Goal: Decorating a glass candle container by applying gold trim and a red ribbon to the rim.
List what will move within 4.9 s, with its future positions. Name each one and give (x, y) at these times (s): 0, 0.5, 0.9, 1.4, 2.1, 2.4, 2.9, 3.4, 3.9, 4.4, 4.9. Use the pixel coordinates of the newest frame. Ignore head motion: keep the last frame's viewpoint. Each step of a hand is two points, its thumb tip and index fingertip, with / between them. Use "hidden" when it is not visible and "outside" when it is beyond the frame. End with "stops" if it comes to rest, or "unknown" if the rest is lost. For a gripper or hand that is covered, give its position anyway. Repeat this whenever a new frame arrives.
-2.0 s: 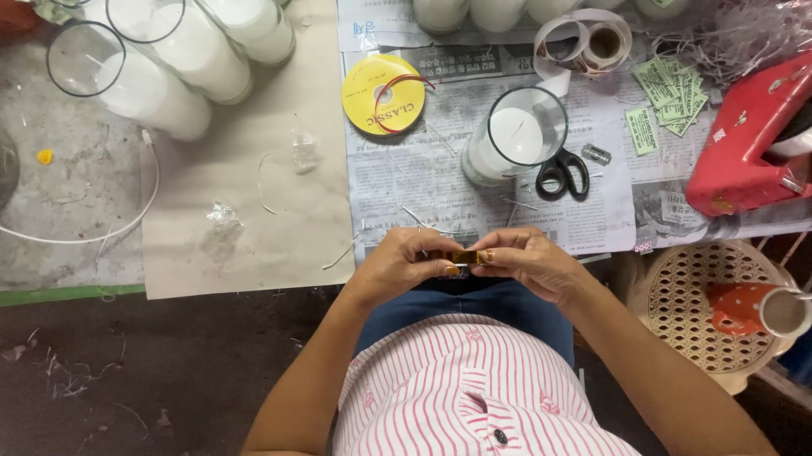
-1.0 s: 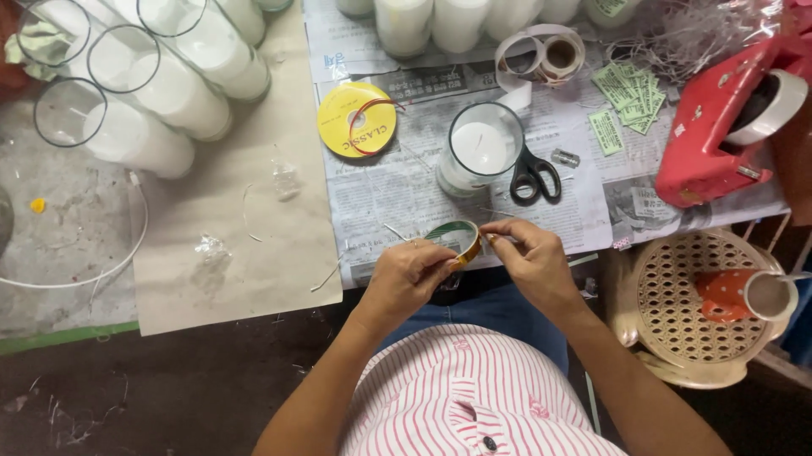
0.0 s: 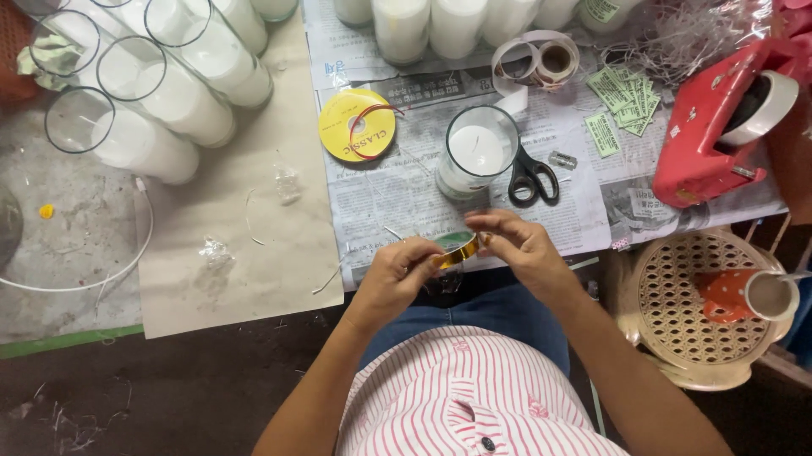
gold tape roll: (454, 250) (449, 260) (446, 248) (442, 241) (438, 236) (443, 224) (372, 166) (376, 161) stops
left hand: (442, 259)/(449, 259) (427, 251)/(439, 260) (440, 258)/(442, 256) (449, 255)/(447, 259) (450, 249)/(447, 255) (456, 247)/(442, 258) (407, 184)/(381, 200) (412, 179)/(384, 195) (413, 177)/(387, 192) (414, 180)/(393, 194) (415, 184)/(394, 195)
right hand: (484, 235)/(466, 219) (477, 254)/(470, 256) (482, 243)/(473, 237) (480, 235)/(474, 232) (482, 245)/(478, 238) (499, 214)/(504, 217) (530, 183)/(537, 186) (530, 182)/(538, 183) (534, 168)/(541, 173) (524, 148)/(533, 146) (502, 183)/(521, 141)

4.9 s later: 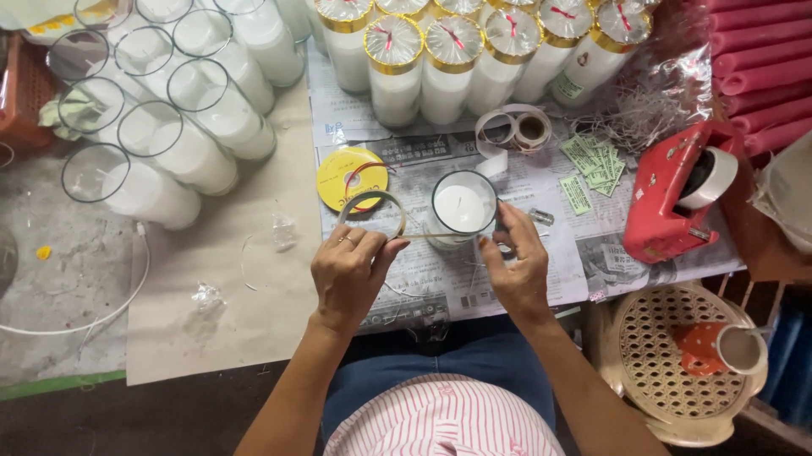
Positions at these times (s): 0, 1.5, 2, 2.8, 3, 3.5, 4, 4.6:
gold tape roll: (373, 218) (397, 223) (379, 176) (390, 212) (394, 228) (395, 233) (392, 232) (379, 179)
white candle in a glass jar: (461, 210) (463, 211) (463, 214) (460, 215) (462, 215) (463, 214) (461, 215) (453, 225)
left hand: (403, 240)/(383, 250) (441, 234)/(420, 244) (402, 207)/(381, 207) (428, 230)/(409, 238) (435, 241)/(417, 252) (436, 243)/(419, 253) (434, 243)/(417, 253) (402, 206)/(386, 205)
right hand: (482, 240)/(499, 204) (417, 244)/(478, 188) (432, 241)/(482, 194) (453, 253)/(463, 190) (451, 258)/(458, 182) (461, 256)/(455, 189) (432, 239)/(489, 191) (431, 258)/(467, 193)

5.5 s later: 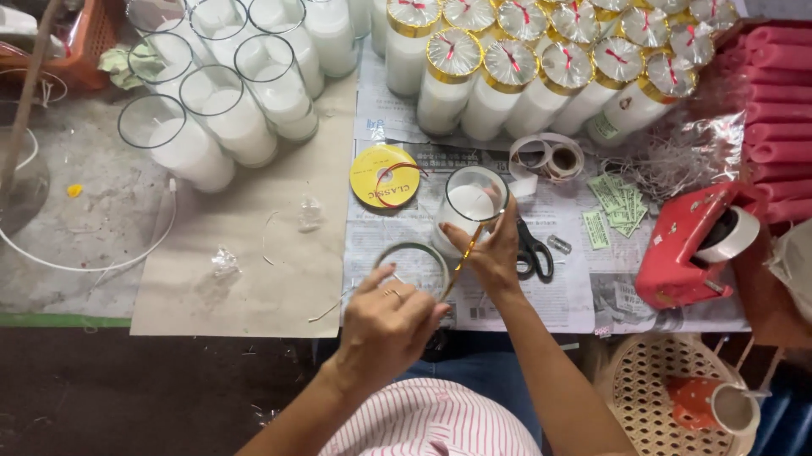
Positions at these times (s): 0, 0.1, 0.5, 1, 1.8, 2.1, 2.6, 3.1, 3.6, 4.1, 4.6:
gold tape roll: (412, 272) (415, 284) (365, 248) (380, 184) (435, 181) (425, 195) (419, 202) (425, 164) (435, 179) (427, 195) (401, 169)
white candle in a glass jar: (472, 204) (471, 206) (474, 216) (472, 220) (478, 227) (483, 225) (485, 221) (478, 230) (483, 221) (488, 216) (481, 224)
left hand: (448, 305)/(427, 315) (453, 316)/(428, 330) (397, 273)/(380, 277) (403, 214)/(386, 214) (452, 210)/(433, 206) (454, 226)/(434, 225) (452, 228)/(433, 236) (437, 199)/(415, 198) (459, 213)/(439, 211) (457, 221)/(440, 227) (411, 203)/(394, 207)
right hand: (444, 226)/(491, 187) (441, 227)/(490, 194) (437, 234)/(494, 195) (439, 246)/(491, 198) (472, 270)/(485, 202) (480, 274)/(488, 188) (445, 239)/(522, 205) (459, 260)/(503, 200) (490, 258)/(491, 187) (452, 242)/(529, 190) (444, 244)/(510, 200)

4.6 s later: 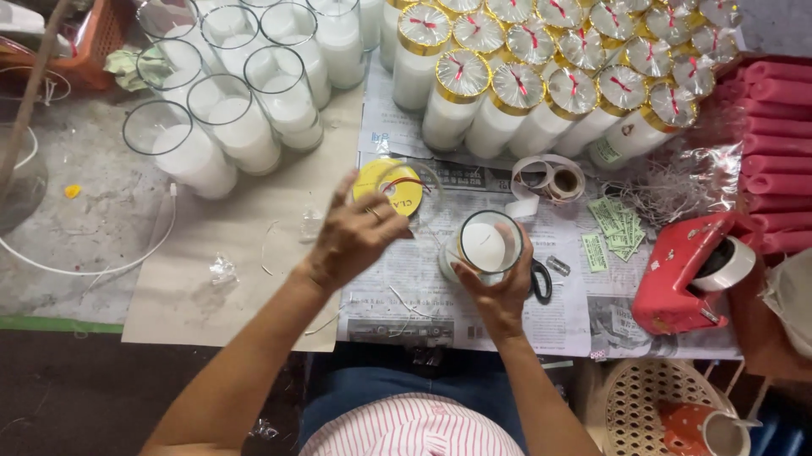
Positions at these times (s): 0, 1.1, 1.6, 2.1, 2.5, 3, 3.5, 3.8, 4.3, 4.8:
gold tape roll: (406, 190) (418, 211) (420, 239) (398, 197) (433, 182) (431, 200) (417, 233) (419, 237) (409, 251) (410, 186)
white candle in a glass jar: (483, 247) (469, 255) (480, 249) (479, 252) (472, 259) (462, 259) (477, 245) stops
left hand: (415, 225)/(398, 227) (440, 248)/(422, 245) (454, 260)/(437, 265) (407, 233)/(390, 234) (438, 212)/(426, 207) (436, 228)/(427, 223) (450, 259)/(433, 263) (448, 262)/(433, 267) (424, 283)/(412, 289) (425, 219)/(408, 218)
right hand: (445, 266)/(513, 224) (467, 300)/(486, 224) (451, 295)/(502, 234) (442, 273)/(504, 233) (449, 288)/(495, 230) (448, 306)/(493, 229) (493, 277)/(475, 212) (460, 286)/(514, 221) (441, 264)/(503, 229) (444, 268)/(500, 227)

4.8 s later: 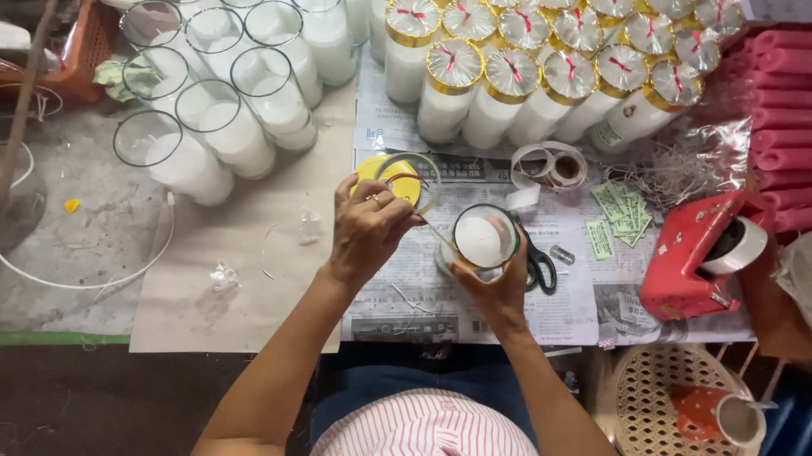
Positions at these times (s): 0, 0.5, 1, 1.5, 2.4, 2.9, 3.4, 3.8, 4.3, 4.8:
gold tape roll: (407, 184) (434, 194) (416, 234) (406, 209) (433, 191) (431, 188) (429, 184) (431, 184) (425, 179) (378, 244)
black-handled scissors: (537, 262) (537, 262) (537, 262) (537, 262) (537, 262) (519, 259) (595, 219) (503, 223) (505, 200) (508, 252)
left hand: (424, 217)/(407, 217) (450, 224)/(433, 221) (453, 253)/(433, 261) (420, 251)/(404, 251) (449, 214)/(436, 218) (446, 218)/(436, 222) (439, 210)/(426, 220) (434, 205)/(422, 224) (427, 204)/(424, 212) (472, 287)/(450, 211)
right hand: (446, 265)/(502, 221) (468, 280)/(501, 206) (477, 286)/(477, 205) (436, 262)/(501, 217) (480, 281)/(511, 220) (527, 277)/(533, 246) (636, 255)/(619, 200) (541, 243)/(536, 199) (526, 188)/(530, 176) (504, 248)/(513, 240)

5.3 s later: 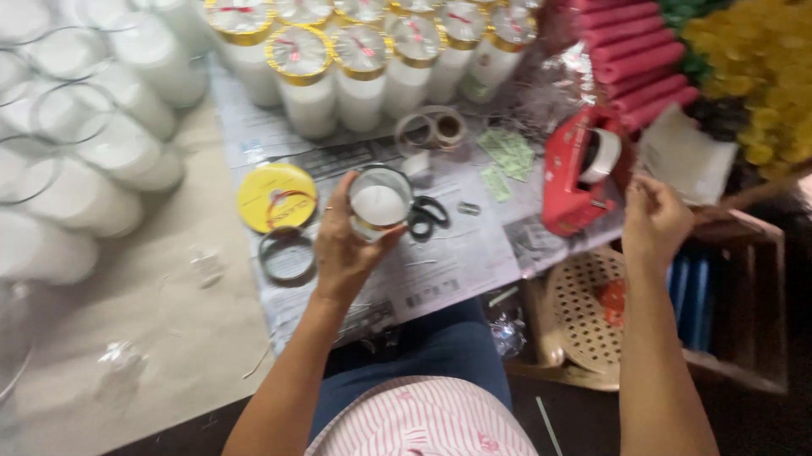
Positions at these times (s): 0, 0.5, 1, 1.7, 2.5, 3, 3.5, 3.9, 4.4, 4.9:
strip of clear tape: hidden (603, 181) (595, 222) (435, 266) (405, 273) (393, 235) (392, 229) (394, 227) (390, 231) (390, 234)
left hand: (407, 231)/(352, 173) (406, 247)/(328, 181) (360, 263)/(289, 208) (435, 294)/(408, 261) (390, 276)/(386, 279) (365, 236)/(361, 236) (368, 227)/(363, 225) (366, 225)/(358, 222) (353, 214)/(346, 214) (382, 228)/(387, 225)
right hand: (635, 190)/(637, 178) (607, 178)/(610, 178) (595, 229)/(597, 232) (451, 263)/(439, 274) (431, 276)/(420, 262) (420, 236)/(422, 234) (418, 226)/(421, 224) (423, 219)/(430, 209) (427, 233)/(426, 228) (397, 235)/(389, 228)

